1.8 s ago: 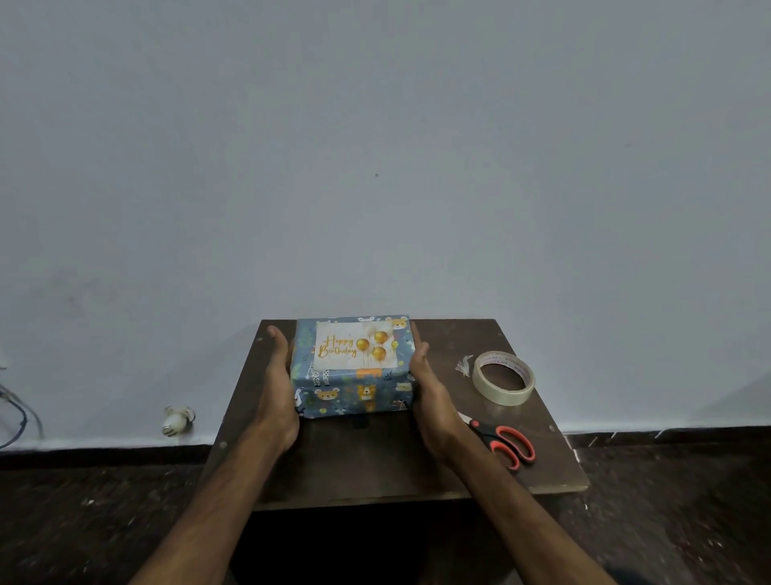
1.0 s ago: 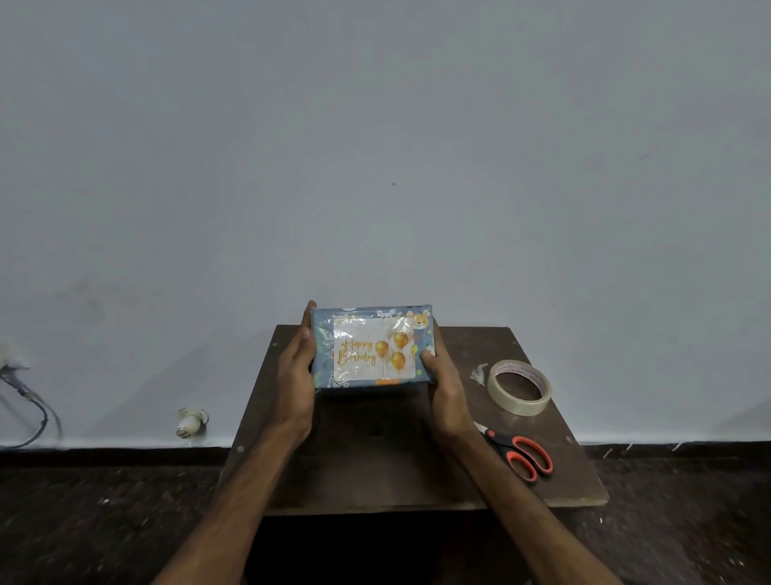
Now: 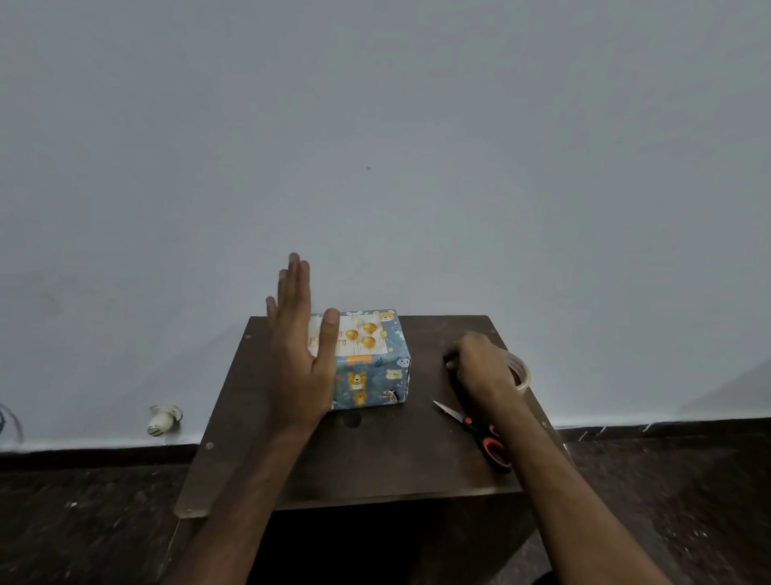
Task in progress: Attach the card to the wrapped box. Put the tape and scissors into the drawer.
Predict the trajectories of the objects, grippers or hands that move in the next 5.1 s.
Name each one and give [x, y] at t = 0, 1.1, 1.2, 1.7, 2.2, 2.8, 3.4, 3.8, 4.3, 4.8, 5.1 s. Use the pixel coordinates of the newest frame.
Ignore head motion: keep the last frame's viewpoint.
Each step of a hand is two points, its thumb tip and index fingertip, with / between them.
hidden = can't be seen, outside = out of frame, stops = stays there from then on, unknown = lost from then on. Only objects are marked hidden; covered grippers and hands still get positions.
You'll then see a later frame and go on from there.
scrap of clear tape: [452, 361] hidden hidden hidden hidden hidden hidden outside outside hidden hidden
left hand: [326, 308]/[303, 264] [277, 308]/[345, 295] [275, 305]/[343, 293] [255, 312]/[320, 302] [279, 306]/[344, 293] [300, 386]/[307, 366] outside outside outside outside outside
right hand: [463, 361]/[453, 366] [331, 373]/[343, 365] [339, 364]/[340, 350] [322, 391]/[317, 382] [342, 349]/[350, 364] [294, 366]/[311, 372] outside outside outside outside [44, 524]/[46, 467]

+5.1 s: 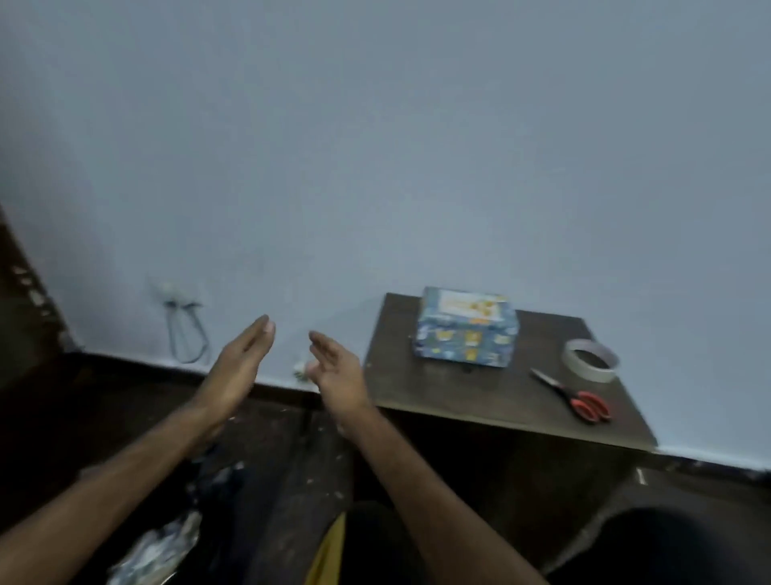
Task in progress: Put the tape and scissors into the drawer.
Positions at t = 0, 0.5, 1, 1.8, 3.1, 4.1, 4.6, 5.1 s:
roll of clear tape: [590, 359] [584, 347] [603, 379] hidden outside [500, 443] [518, 451] [514, 447]
red and black scissors: [576, 398] [576, 398] [577, 409] [647, 446] outside [599, 512] [549, 457] hidden
dark wooden cabinet door: [494, 489] [494, 489] [494, 489] [494, 489] outside [502, 581] stops
left hand: [275, 323]/[268, 316] [527, 361]/[543, 326] [553, 387]/[555, 378] [542, 408]/[572, 399] [536, 449]/[518, 392] [507, 469]/[493, 401] [507, 465]/[495, 401] [510, 461]/[496, 399]
right hand: [311, 369]/[308, 342] [600, 339]/[596, 334] [583, 397]/[582, 385] [643, 456]/[651, 443] outside [480, 453]/[478, 434] [548, 447]/[547, 442] [493, 475]/[483, 446]

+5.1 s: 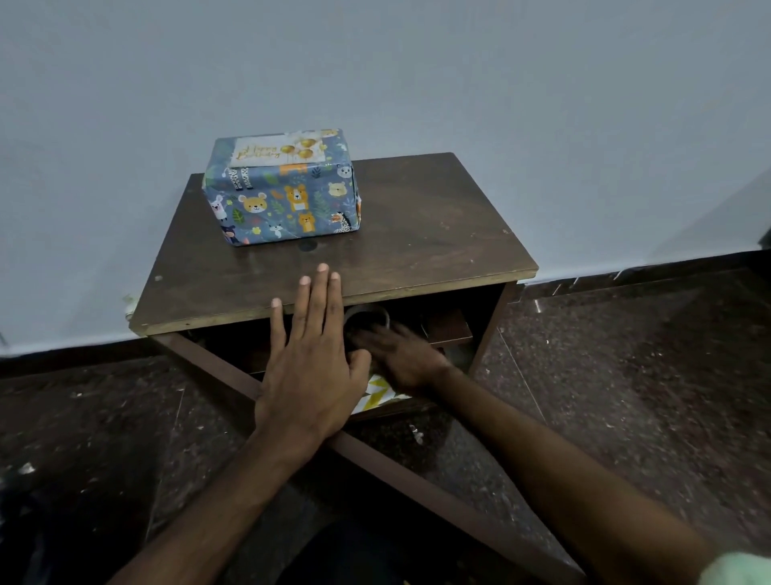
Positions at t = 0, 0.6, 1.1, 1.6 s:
dark wooden cabinet door: [337, 501] [337, 501] [337, 501] [328, 476]
left hand: [356, 343]/[331, 271] [354, 341]/[330, 270] [348, 338]/[329, 273] [343, 327]/[333, 268]
right hand: [371, 359]/[360, 331] [398, 364]/[411, 322] [381, 350]/[388, 340] [408, 435]/[381, 356]

